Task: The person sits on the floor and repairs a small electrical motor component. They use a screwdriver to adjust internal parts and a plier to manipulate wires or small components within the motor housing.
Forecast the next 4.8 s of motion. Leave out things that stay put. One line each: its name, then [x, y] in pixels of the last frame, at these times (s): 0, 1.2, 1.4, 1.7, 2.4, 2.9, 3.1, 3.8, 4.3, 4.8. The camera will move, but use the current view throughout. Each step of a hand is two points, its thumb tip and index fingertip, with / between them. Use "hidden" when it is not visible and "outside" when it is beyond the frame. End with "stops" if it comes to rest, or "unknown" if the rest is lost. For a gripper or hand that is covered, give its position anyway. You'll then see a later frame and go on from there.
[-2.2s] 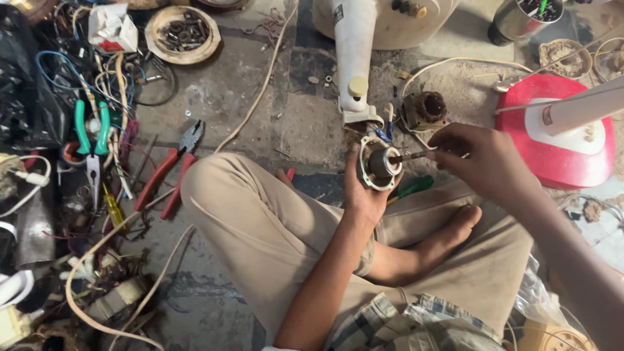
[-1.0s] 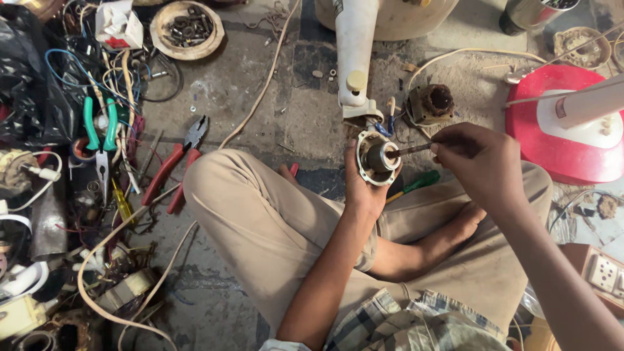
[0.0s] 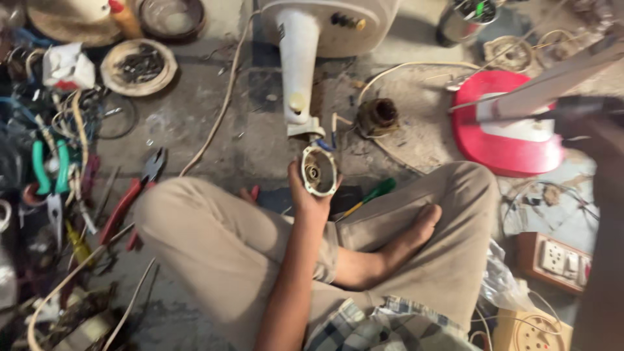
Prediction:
round metal motor end cover: [319, 172] [351, 165] [350, 164] [344, 157] [329, 134] [331, 132] [332, 132] [329, 137] [330, 140] [327, 142]
motor rotor with steel shaft: [575, 115] [465, 153] stops
green-handled screwdriver with yellow shaft sleeve: [367, 199] [383, 197] [381, 196] [410, 174] [375, 139] [373, 143] [373, 147] [375, 171] [369, 168] [370, 168]
left hand: [295, 162]/[313, 154] [314, 161]/[338, 155] [317, 161]/[339, 154] [320, 163]/[339, 153] [319, 158]/[335, 149] [320, 160]/[335, 151] [320, 161]/[335, 152] [317, 162]/[330, 152] stops
right hand: [584, 144]/[566, 139] [393, 198]/[383, 182] [391, 197]/[383, 183] [425, 191]/[421, 174] [395, 163]/[396, 149] [390, 171]/[395, 157] [390, 171]/[395, 156] [393, 194]/[387, 177] [382, 185]/[382, 166] [387, 182]/[388, 169]

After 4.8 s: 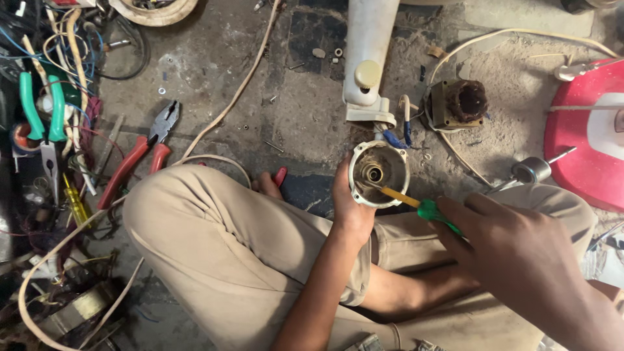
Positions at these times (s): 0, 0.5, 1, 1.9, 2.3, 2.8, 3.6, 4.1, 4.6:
round metal motor end cover: [378, 175] [367, 183] hidden hidden hidden hidden hidden [325, 189] [400, 190]
green-handled screwdriver with yellow shaft sleeve: [425, 209] [515, 218] [332, 328] [282, 234] [370, 230] [358, 252] [434, 176] stops
small yellow-handled screwdriver: [75, 205] [75, 205] [75, 205] [75, 205] [75, 205] [75, 205] [49, 176] [424, 223] [424, 230]
white table fan base with neck: [373, 21] [373, 21] [373, 21] [373, 21] [373, 21] [373, 21] [373, 21] [373, 21] [435, 12]
left hand: [346, 156]/[368, 147] [336, 156]/[345, 154] [213, 283]/[231, 261] outside/[246, 333] [270, 348]/[279, 319] [293, 332]/[300, 318] [68, 226]/[82, 232] [358, 172]/[314, 134] [354, 149]/[359, 142]
right hand: [441, 229]/[447, 209] [513, 236]/[516, 219] unknown

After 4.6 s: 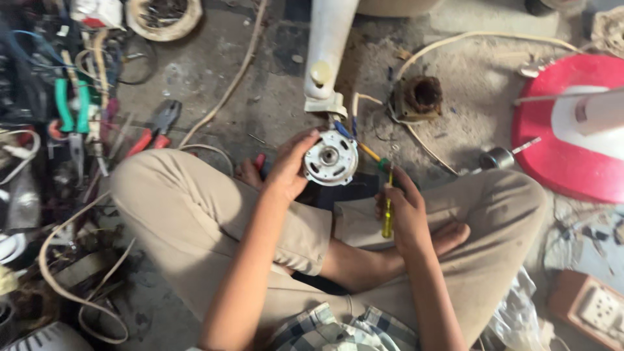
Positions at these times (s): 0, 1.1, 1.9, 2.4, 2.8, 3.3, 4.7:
round metal motor end cover: [331, 158] [303, 163] [344, 164] stops
small yellow-handled screwdriver: [387, 213] [356, 159] [384, 166] [368, 169] [364, 171] [357, 169] [356, 155]
white table fan base with neck: [333, 20] [316, 25] [325, 45] [321, 40] stops
left hand: [315, 136]/[322, 131] [316, 150]/[298, 145] [350, 148]/[321, 140] [325, 150]/[319, 145] [337, 162]/[325, 144] [337, 164]/[325, 144] [334, 168]/[326, 143]
right hand: [387, 188]/[389, 166] [358, 157]/[351, 156] [400, 175]/[409, 168] [387, 189]/[393, 176] [386, 192]/[388, 177] [382, 189]/[384, 175] [377, 171]/[383, 162]

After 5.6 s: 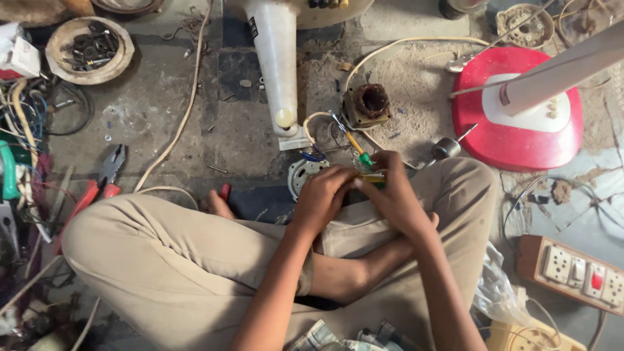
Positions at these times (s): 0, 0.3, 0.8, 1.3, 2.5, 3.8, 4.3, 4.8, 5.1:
round metal motor end cover: [307, 178] [307, 178] [307, 178] [307, 178] [307, 178] [307, 178] [300, 175] [311, 169] [302, 159]
small yellow-handled screwdriver: [369, 178] [344, 168] [350, 168] [345, 167] [332, 171] [247, 147] [281, 154] [290, 166] [266, 168]
red-handled combination pliers: [100, 189] [100, 189] [100, 189] [94, 194] [392, 186] [438, 198] [438, 214] stops
white table fan base with neck: [275, 41] [275, 41] [275, 41] [275, 41] [275, 41] [275, 41] [275, 41] [275, 41] [266, 31]
left hand: [350, 182]/[353, 169] [335, 176]/[332, 164] [325, 178]/[327, 158] [280, 178]/[280, 160] [329, 177]/[327, 166] [267, 157]/[262, 148] [303, 174]/[273, 160] [321, 180]/[287, 154] [300, 170]/[282, 154]
right hand: [361, 183]/[377, 161] [430, 210]/[438, 195] [154, 185]/[145, 172] [68, 185]/[103, 167] [382, 198]/[396, 178] [416, 211]/[421, 194] [422, 224]/[416, 206] [422, 225]/[419, 218] [425, 226]/[422, 222]

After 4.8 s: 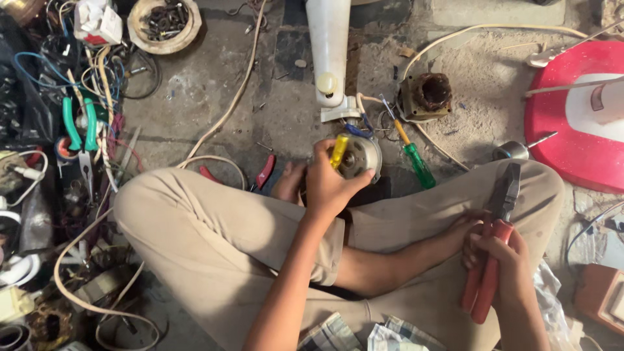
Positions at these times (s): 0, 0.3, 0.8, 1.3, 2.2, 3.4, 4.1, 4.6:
round metal motor end cover: [360, 159] [351, 147] [348, 146] [378, 151] [378, 159] [372, 158] stops
small yellow-handled screwdriver: [338, 153] [314, 152] [315, 150] [366, 142] [337, 136] [335, 132] stops
red-handled combination pliers: [495, 232] [499, 231] [496, 232] [445, 253] [446, 248] stops
white table fan base with neck: [330, 24] [331, 8] [329, 1] [334, 33] stops
left hand: [369, 171]/[337, 140] [348, 159]/[332, 140] [343, 159]/[334, 135] [396, 166]/[357, 142] [346, 139]/[347, 145] [347, 133]/[349, 140] stops
right hand: [478, 237]/[476, 228] [481, 238]/[477, 233] [481, 239]/[477, 224] [425, 246]/[450, 197] [410, 166]/[382, 152] stops

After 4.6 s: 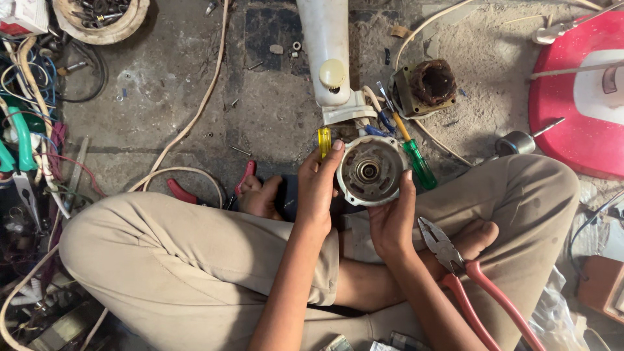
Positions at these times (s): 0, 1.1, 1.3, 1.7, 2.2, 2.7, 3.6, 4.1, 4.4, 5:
round metal motor end cover: [371, 171] [364, 172] [365, 173] [351, 176] [350, 176] [364, 173] [364, 172] [359, 173] [358, 173] [315, 175]
small yellow-handled screwdriver: [324, 144] [318, 147] [324, 150] [336, 151] [333, 151] [314, 147] [311, 147] [302, 145] [300, 144] [253, 156]
white table fan base with neck: [325, 21] [325, 21] [325, 21] [325, 21] [325, 21] [325, 21] [325, 21] [325, 21] [325, 21] [309, 3]
left hand: [338, 145]/[345, 153] [330, 147]/[339, 151] [334, 148]/[345, 154] [347, 159]/[361, 164] [344, 158]/[358, 161] [329, 147]/[331, 169] [330, 146]/[331, 165] [325, 145]/[323, 156] [324, 146]/[322, 153] [281, 146]/[278, 155]
right hand: [411, 175]/[385, 161] [389, 183]/[380, 159] [357, 203]/[379, 158] [333, 212]/[370, 180] [337, 211]/[369, 165] [375, 197]/[381, 166] [378, 195]/[381, 166] [381, 194]/[370, 173] [381, 192]/[369, 173] [327, 201]/[317, 189]

